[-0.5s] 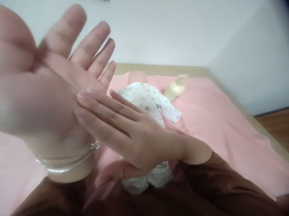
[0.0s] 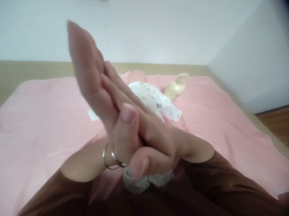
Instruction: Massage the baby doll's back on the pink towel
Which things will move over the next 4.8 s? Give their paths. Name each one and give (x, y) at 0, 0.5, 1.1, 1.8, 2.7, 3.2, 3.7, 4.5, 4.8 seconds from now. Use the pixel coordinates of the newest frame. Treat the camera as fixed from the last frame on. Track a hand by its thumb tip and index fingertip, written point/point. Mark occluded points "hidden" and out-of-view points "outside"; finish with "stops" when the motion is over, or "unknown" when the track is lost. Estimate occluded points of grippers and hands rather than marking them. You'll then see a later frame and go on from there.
baby doll in white patterned pajamas: (148, 105) (148, 105) (148, 105) (136, 123) (142, 117) (142, 118) (142, 117) (142, 119) (142, 120)

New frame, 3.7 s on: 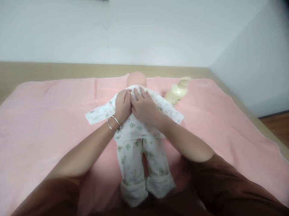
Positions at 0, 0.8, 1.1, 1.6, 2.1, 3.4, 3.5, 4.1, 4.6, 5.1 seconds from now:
left hand: (128, 92)/(133, 93) (129, 93)/(132, 91) (135, 98)/(136, 93) (133, 96)/(133, 98) (132, 99)/(136, 102) (133, 95)/(134, 98) (133, 95)/(134, 97) (135, 97)/(136, 99) (136, 100)/(137, 95) (134, 94)/(135, 99)
right hand: (133, 103)/(130, 94) (134, 98)/(129, 92) (140, 93)/(139, 85) (141, 101)/(138, 98) (139, 98)/(142, 92) (141, 95)/(141, 88) (141, 95)/(142, 87) (142, 97)/(141, 95) (143, 95)/(141, 95) (140, 100)/(137, 93)

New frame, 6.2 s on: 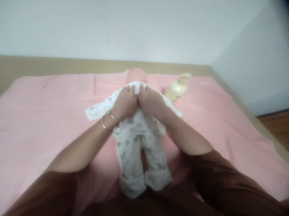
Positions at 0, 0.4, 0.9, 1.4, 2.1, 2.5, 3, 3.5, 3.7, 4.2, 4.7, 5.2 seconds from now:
left hand: (134, 95)/(136, 94) (135, 96)/(136, 98) (134, 95)/(135, 94) (134, 95)/(135, 91) (133, 94)/(134, 89) (134, 95)/(133, 89) (132, 96)/(133, 89) (134, 96)/(133, 88) (136, 97)/(135, 88) (133, 92)/(134, 91) (136, 97)/(137, 89) (133, 93)/(133, 87)
right hand: (143, 96)/(139, 94) (141, 93)/(140, 89) (140, 91)/(142, 83) (140, 93)/(141, 90) (141, 91)/(143, 93) (142, 91)/(142, 90) (142, 92)/(140, 90) (142, 92)/(141, 85) (142, 91)/(142, 84) (136, 98)/(137, 89) (140, 92)/(142, 85) (137, 95)/(138, 92)

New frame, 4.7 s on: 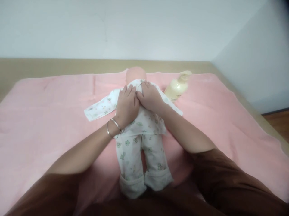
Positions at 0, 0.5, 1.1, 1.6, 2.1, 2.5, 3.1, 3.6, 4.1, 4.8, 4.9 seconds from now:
right hand: (139, 91)/(141, 84) (136, 95)/(138, 91) (138, 90)/(141, 86) (138, 91)/(141, 93) (139, 91)/(141, 85) (139, 91)/(140, 89) (138, 91)/(140, 86) (138, 90)/(141, 91) (139, 93)/(136, 84) (137, 94)/(131, 90) (138, 91)/(130, 85)

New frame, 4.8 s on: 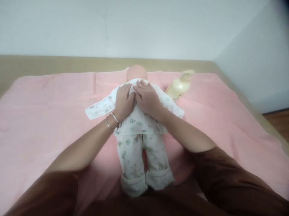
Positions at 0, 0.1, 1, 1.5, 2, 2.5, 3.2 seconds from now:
left hand: (133, 92)/(137, 90) (133, 92)/(137, 90) (133, 93)/(137, 90) (133, 94)/(136, 88) (132, 92)/(135, 87) (165, 68)/(178, 69) (159, 61)/(172, 73)
right hand: (138, 93)/(132, 88) (140, 90)/(131, 84) (137, 94)/(131, 89) (159, 72)/(149, 61) (180, 57)/(178, 47) (175, 56)/(172, 52) (173, 59)/(173, 73)

